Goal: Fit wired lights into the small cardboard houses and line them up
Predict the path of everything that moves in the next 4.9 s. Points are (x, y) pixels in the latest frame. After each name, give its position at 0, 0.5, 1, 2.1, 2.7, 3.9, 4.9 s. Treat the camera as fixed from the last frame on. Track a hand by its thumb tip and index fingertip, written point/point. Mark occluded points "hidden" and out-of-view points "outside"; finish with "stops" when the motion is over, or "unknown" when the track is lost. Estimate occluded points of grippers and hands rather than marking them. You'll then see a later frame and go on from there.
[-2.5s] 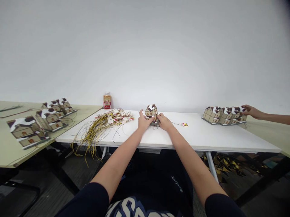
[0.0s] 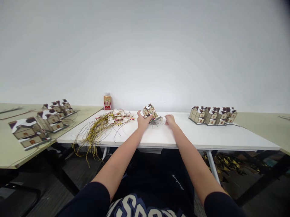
wired light with red-yellow tag: (161, 119) (161, 118) (160, 117) stops
right hand: (163, 113)/(165, 115) (159, 119)/(161, 120) (160, 119)/(161, 117) (158, 116)/(159, 115) stops

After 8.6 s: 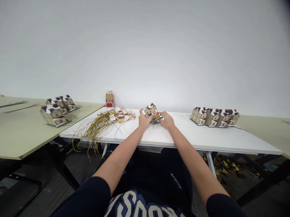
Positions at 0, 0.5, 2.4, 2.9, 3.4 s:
small cardboard house: (153, 113) (153, 113) (44, 87) outside (30, 121)
wired light with red-yellow tag: (158, 115) (157, 115) (57, 88) hidden hidden
left hand: (153, 115)/(144, 109) (153, 115)/(144, 109) (49, 94)/(21, 97) (2, 127)/outside (48, 120)/(4, 110)

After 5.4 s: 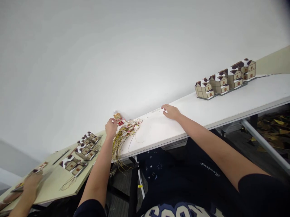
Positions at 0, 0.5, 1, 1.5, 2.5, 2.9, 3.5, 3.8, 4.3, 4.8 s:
wired light with red-yellow tag: hidden (116, 123) (110, 117) (80, 125) (114, 115) (159, 114) (158, 114) (152, 120) stops
right hand: (165, 111)/(162, 109) (165, 111)/(162, 109) (165, 111)/(163, 110) (166, 111)/(163, 110) (165, 111)/(163, 110) (162, 111)/(160, 111) (163, 114)/(163, 114) stops

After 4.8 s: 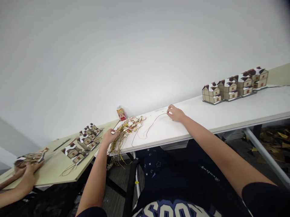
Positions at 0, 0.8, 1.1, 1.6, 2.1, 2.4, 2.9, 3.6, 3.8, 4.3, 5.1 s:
left hand: (119, 132)/(115, 132) (120, 136)/(114, 136) (114, 138)/(115, 137) (118, 136)/(115, 134) (116, 129)/(116, 126) (118, 128)/(119, 129) (120, 128)/(119, 129) (119, 119)/(118, 116) (123, 123)/(122, 122) (126, 127)/(127, 122) (126, 125)/(128, 123)

